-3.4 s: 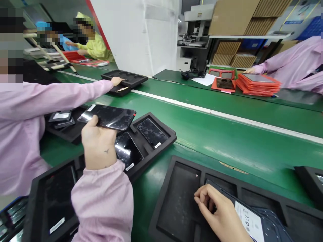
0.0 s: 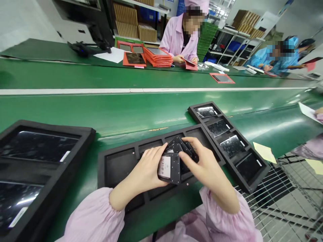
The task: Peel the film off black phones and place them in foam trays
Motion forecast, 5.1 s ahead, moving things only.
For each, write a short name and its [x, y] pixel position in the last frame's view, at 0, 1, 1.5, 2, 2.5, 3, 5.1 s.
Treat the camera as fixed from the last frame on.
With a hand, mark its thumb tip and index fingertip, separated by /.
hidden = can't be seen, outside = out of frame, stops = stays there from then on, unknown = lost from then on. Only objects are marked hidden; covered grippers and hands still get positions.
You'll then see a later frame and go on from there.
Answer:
black phone: [170, 165] [150, 173] [155, 173] [150, 165] [136, 161] [134, 161] [126, 166]
black phone: [179, 153] [157, 168] [161, 167] [158, 164] [156, 161] [160, 157] hidden
black phone: [186, 151] [159, 165] [162, 163] [164, 159] [165, 156] [169, 153] hidden
black phone: [191, 151] [175, 168] [181, 165] [179, 161] [178, 157] [180, 153] [173, 151]
clear protective film: hidden hidden hidden hidden [138, 153] [137, 150] [118, 165]
left hand: [165, 176]/[167, 144] [169, 182]/[156, 148] [170, 183]/[157, 144] [155, 169]/[153, 148] [136, 159]/[127, 163] [132, 157]/[124, 163] [99, 207]/[112, 170]

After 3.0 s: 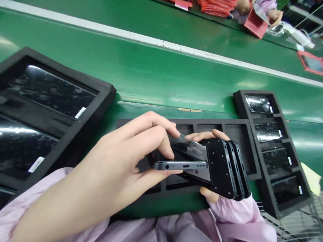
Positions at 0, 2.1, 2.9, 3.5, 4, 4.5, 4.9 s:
black phone: [179, 167] [177, 188] [201, 145] hidden [191, 127] [179, 120] [173, 115]
black phone: [215, 168] hidden hidden hidden [173, 164] stops
black phone: [235, 170] hidden hidden hidden [183, 171] stops
black phone: [243, 169] [210, 150] stops
clear protective film: [186, 148] [163, 179] hidden hidden [256, 84] [179, 128] [177, 124]
right hand: [201, 191]/[215, 131] [206, 162]/[168, 169] unknown

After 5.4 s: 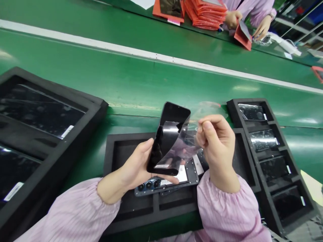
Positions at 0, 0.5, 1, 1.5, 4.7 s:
black phone: [169, 138] [172, 141] [172, 141] [173, 142] [196, 159]
clear protective film: [182, 140] [173, 145] [173, 145] [173, 145] [196, 154]
left hand: [158, 134]/[181, 143] [169, 161]/[180, 146] [161, 178]/[181, 146] [161, 179]/[180, 145] [138, 152]/[150, 146]
right hand: [199, 121]/[197, 124] [190, 123]/[187, 127] stops

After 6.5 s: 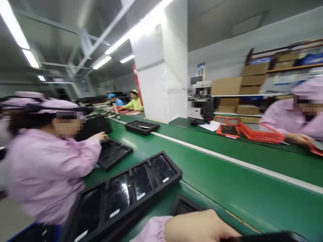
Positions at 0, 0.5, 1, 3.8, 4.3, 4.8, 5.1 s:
black phone: [267, 239] [251, 233] [233, 227] [236, 237] [230, 231] [231, 233] [233, 235]
clear protective film: hidden hidden hidden [234, 231] [229, 226] [230, 229] [232, 232]

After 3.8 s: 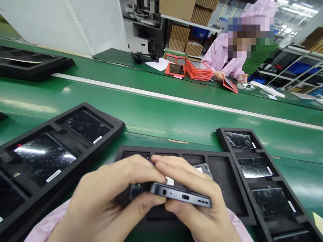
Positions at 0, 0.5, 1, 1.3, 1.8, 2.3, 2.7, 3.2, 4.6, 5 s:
black phone: [177, 190] [170, 185] [170, 187] [172, 190] [121, 178] [5, 150] [73, 149] [113, 147] [123, 207] [123, 207]
black phone: [141, 191] [141, 191] [141, 191] [141, 191] [141, 191] [137, 188] [152, 184] [147, 187] [212, 175] hidden
black phone: hidden hidden hidden hidden hidden [163, 194] [163, 194] [163, 194] [186, 171] [196, 199]
clear protective film: [174, 184] [169, 178] [168, 182] [171, 186] [122, 176] [6, 152] [72, 151] [112, 149] [123, 207] [123, 207]
right hand: [159, 206]/[154, 165] [154, 198]/[151, 158] [160, 195]/[151, 161] [161, 193]/[148, 163] unknown

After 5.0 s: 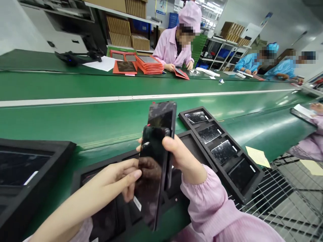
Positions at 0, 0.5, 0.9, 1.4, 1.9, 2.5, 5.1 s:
black phone: [164, 128] hidden hidden hidden [152, 162] hidden [145, 180]
black phone: [150, 176] [146, 156] [138, 154] [127, 165] outside [0, 227] [19, 171]
left hand: [150, 173]/[150, 177] [123, 163]/[136, 201] [97, 172]/[132, 205] [85, 180]/[90, 175] unknown
right hand: [164, 137]/[144, 137] [167, 119]/[146, 129] [156, 122]/[138, 138] [140, 132]/[130, 144] [117, 161]/[114, 168] unknown

